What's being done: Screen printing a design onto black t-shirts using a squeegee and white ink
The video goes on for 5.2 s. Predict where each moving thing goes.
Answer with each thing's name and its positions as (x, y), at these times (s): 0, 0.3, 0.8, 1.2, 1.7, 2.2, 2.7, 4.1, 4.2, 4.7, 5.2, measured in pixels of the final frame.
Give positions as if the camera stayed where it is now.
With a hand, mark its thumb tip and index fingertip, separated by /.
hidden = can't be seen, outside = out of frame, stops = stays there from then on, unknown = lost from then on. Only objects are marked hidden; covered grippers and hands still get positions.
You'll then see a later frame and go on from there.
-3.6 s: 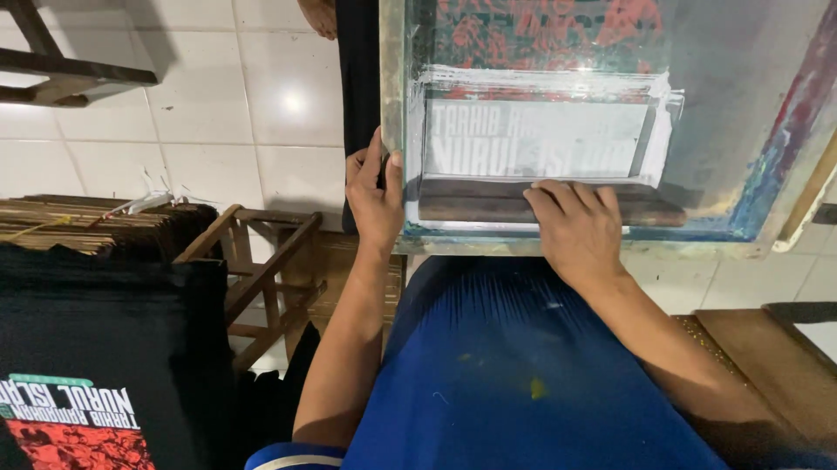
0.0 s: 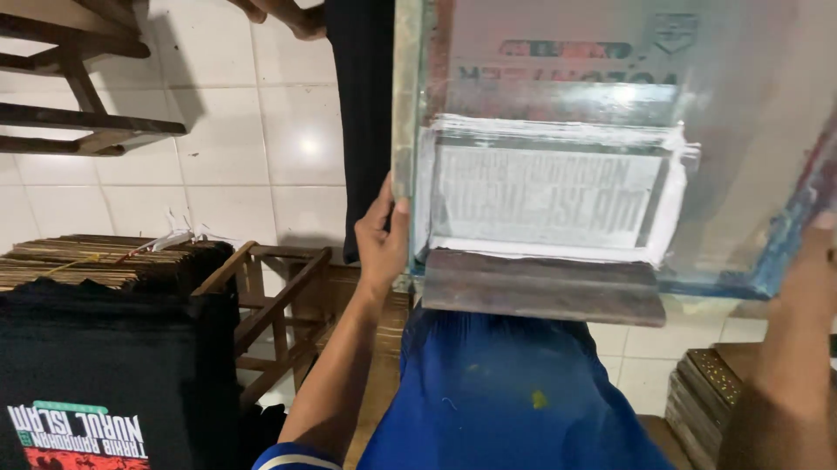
wooden screen printing frame: (615, 131) (577, 127) (576, 137) (574, 139) (579, 139) (573, 135) stops
wooden squeegee: (543, 287) (520, 274) (522, 273) stops
left hand: (405, 202)/(395, 169) (382, 207)/(368, 179) (384, 205)/(370, 178) (385, 205)/(369, 178) (387, 203)/(372, 175) (386, 185)/(371, 155) stops
right hand: (817, 207)/(798, 227) (763, 183)/(769, 229) (765, 183)/(772, 229) (763, 184)/(771, 227) (775, 211)/(772, 208) (700, 241)/(689, 233) (683, 248)/(680, 247) (692, 241)/(683, 239) (691, 242)/(684, 240) (688, 244)/(685, 246) (690, 246)/(689, 252)

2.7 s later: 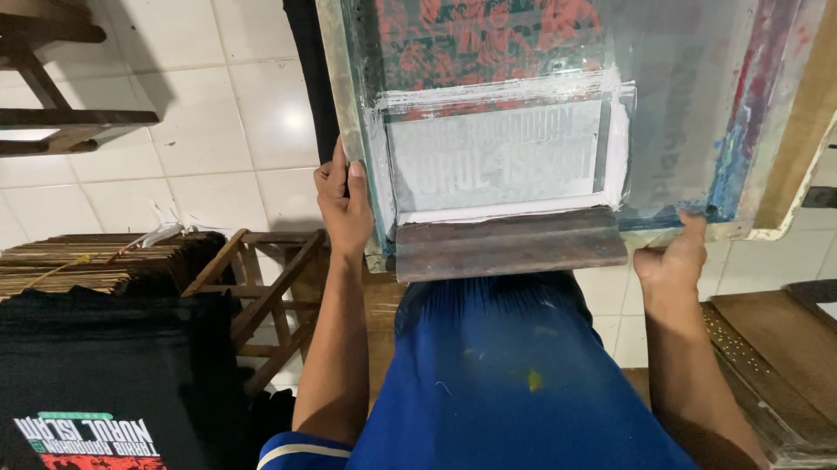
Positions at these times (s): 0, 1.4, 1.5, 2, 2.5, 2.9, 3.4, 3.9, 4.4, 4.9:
right hand: (677, 212)/(673, 210) (686, 204)/(678, 202) (685, 205)/(678, 203) (682, 207)/(679, 210) (685, 208)/(683, 214) (682, 208)/(681, 209) (683, 207)/(681, 206) (683, 206)/(677, 204) (678, 210)/(670, 205) (716, 213)/(746, 229)

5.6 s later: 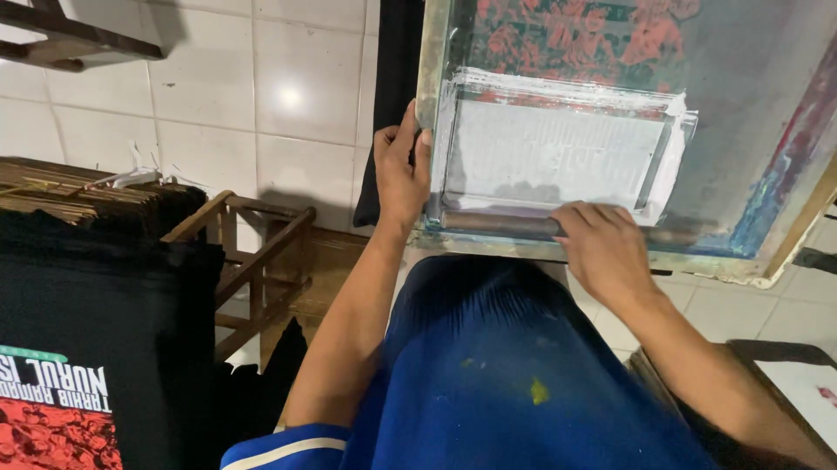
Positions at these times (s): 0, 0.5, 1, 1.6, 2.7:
wooden screen printing frame: (628, 117) (624, 100) (618, 113) (617, 106) (630, 113)
wooden squeegee: (562, 228) (589, 111) (584, 145) (584, 129) (567, 209)
right hand: (554, 229)/(554, 214) (577, 126)/(573, 104) (576, 148)/(567, 137) (581, 135)/(567, 122) (560, 210)/(549, 201)

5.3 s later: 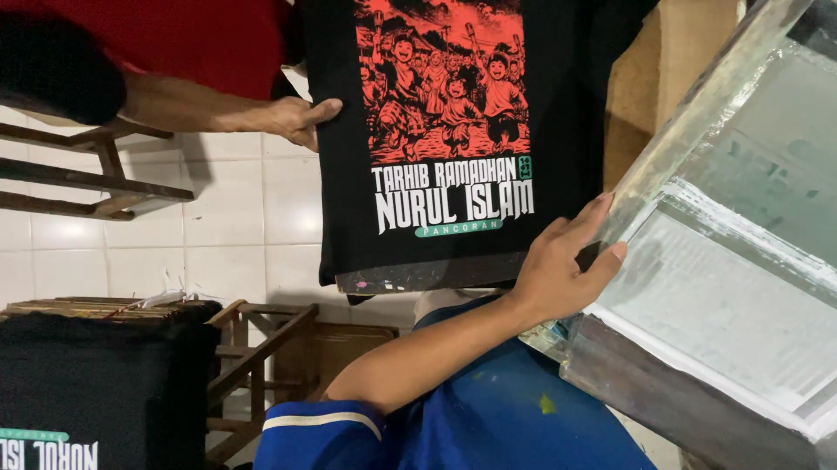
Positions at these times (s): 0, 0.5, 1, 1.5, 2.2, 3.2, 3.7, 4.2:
wooden screen printing frame: (732, 248) (706, 240) (605, 140) (555, 151) (552, 155) (548, 159) (544, 164) (544, 168)
wooden squeegee: (693, 407) (667, 394) (552, 292) (513, 288) stops
left hand: (621, 247)/(609, 195) (613, 248)/(604, 195) (429, 197)/(420, 170) (380, 215)/(369, 194) stops

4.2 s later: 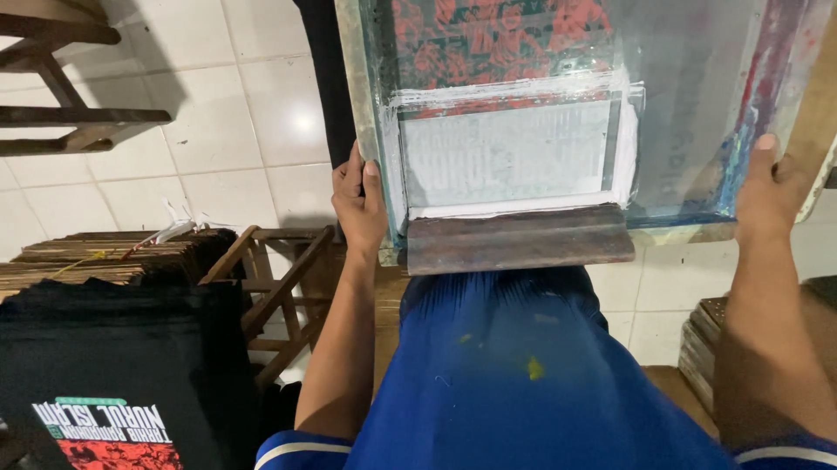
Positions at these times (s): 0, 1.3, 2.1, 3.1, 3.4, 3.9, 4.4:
wooden screen printing frame: (565, 102) (573, 97) (568, 92) (564, 94) (563, 101) (548, 100) (545, 98)
wooden squeegee: (519, 240) (521, 242) (518, 239) (521, 238) (516, 236) (527, 221) (528, 96)
right hand: (771, 137)/(770, 180) (771, 139)/(765, 173) (772, 137)/(782, 184) (765, 137)/(795, 125) (503, 272)/(498, 236) (515, 229)/(512, 212) (504, 113)/(505, 90)

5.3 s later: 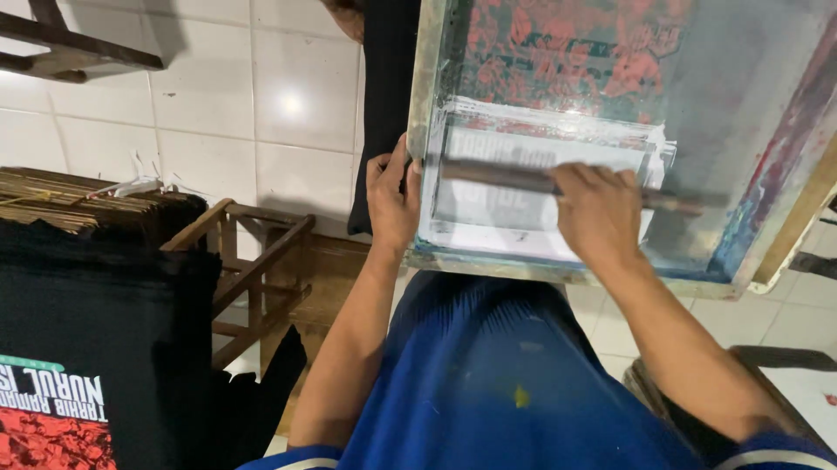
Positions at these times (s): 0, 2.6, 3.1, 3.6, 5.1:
wooden screen printing frame: (615, 131) (833, 391) (824, 372) (732, 167) (640, 130)
wooden squeegee: (573, 187) (725, 466) outside (613, 307) (555, 263)
left hand: (413, 162)/(402, 133) (764, 353)/(793, 296) (732, 351)/(750, 267) (498, 193)/(488, 153) (436, 154)/(419, 121)

